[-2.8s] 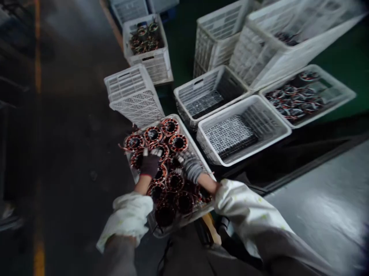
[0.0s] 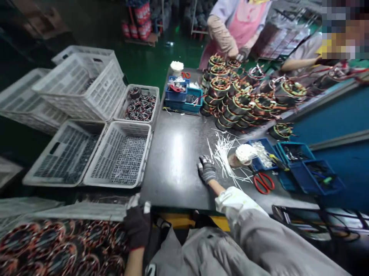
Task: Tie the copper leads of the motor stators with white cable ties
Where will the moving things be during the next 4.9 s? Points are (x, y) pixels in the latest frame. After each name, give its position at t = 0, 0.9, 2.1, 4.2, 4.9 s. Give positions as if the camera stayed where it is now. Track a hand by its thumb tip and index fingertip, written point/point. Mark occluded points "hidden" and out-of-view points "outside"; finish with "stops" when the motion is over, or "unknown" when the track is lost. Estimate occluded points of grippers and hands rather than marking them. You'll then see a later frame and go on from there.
cup of white ties: (243, 156) (243, 161) (282, 129) stops
pile of loose white ties: (223, 153) (222, 153) (233, 157) (247, 162) (247, 162)
left hand: (152, 201)/(146, 192) (221, 133)/(220, 128) (218, 141)/(217, 133) (227, 127)/(228, 115) (238, 112)/(236, 108)
right hand: (198, 165)/(198, 159) (244, 169)/(240, 168) (274, 133)/(275, 134) unknown

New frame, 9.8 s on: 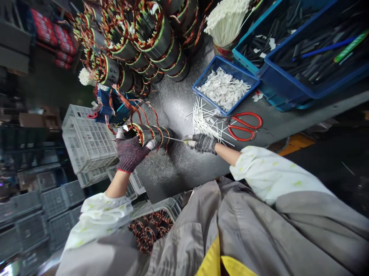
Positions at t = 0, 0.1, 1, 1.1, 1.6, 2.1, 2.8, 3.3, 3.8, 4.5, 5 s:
stack of stators with red leads: (149, 137) (149, 137) (147, 135) (147, 135) (141, 132) (124, 126) (114, 123) stops
stack of stators with red leads: (161, 42) (161, 42) (161, 42) (161, 42) (161, 42) (161, 42) (160, 54) (156, 120) (159, 133) (161, 132) (163, 131)
yellow-handled screwdriver: (187, 142) (185, 145) (189, 142) (190, 143) (168, 138) (170, 153) (200, 129) (197, 128) (199, 145) (194, 145) (191, 147)
right hand: (186, 145)/(183, 141) (183, 145)/(181, 142) (193, 146)/(187, 142) (192, 146)/(187, 143) (169, 141)/(170, 139) (166, 158)/(167, 154) (198, 131)/(196, 123) (196, 130)/(196, 122) (203, 151)/(193, 142) (198, 153)/(190, 145) (204, 153)/(190, 143)

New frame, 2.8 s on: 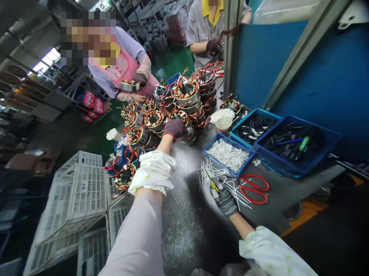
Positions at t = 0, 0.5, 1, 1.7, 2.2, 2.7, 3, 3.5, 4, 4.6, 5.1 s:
stack of stators with red leads: (182, 128) (177, 176) (179, 190) (181, 188) (182, 187) (181, 187) (182, 187) (181, 188) (179, 188) (180, 188) (176, 187)
yellow-handled screwdriver: (214, 186) (212, 186) (222, 208) (217, 207) (216, 210) (213, 206) (217, 208) (202, 217) (221, 202) (224, 199) (203, 193)
left hand: (190, 132)/(181, 128) (189, 171)/(175, 177) (173, 196)/(176, 196) (171, 192)/(174, 186) (173, 192)/(174, 186) (172, 192)/(174, 183) (174, 193)/(175, 183) (173, 194)/(173, 184) (175, 195)/(175, 193) (188, 197)/(179, 191) (189, 197)/(174, 195)
right hand: (213, 189)/(209, 180) (212, 188)/(209, 178) (228, 216)/(214, 203) (224, 218)/(212, 207) (231, 218)/(213, 205) (223, 217)/(217, 215) (228, 221)/(212, 206) (206, 217)/(195, 209) (235, 207)/(221, 197) (231, 208)/(222, 197) (200, 197)/(199, 190)

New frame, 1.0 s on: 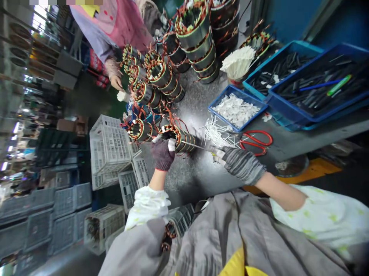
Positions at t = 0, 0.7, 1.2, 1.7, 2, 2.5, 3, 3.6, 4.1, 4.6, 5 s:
yellow-handled screwdriver: (214, 153) (209, 152) (207, 153) (206, 151) (208, 153) (195, 159) (214, 150) (219, 149) (201, 144) (213, 152) (211, 157)
left hand: (171, 142)/(175, 144) (170, 139)/(174, 137) (171, 139)/(174, 137) (170, 139)/(174, 134) (172, 140)/(174, 134) (171, 140)/(173, 134) (173, 142)/(175, 142) (183, 143)/(177, 140) (186, 144)/(174, 144) (182, 140)/(173, 138) (183, 140)/(171, 140)
right hand: (218, 158)/(208, 150) (213, 159)/(205, 153) (218, 159)/(206, 151) (211, 158)/(209, 158) (216, 161)/(205, 151) (198, 158)/(191, 154) (226, 153)/(215, 146) (223, 155)/(218, 148) (197, 146)/(198, 143) (216, 157)/(210, 151) (207, 157)/(205, 154)

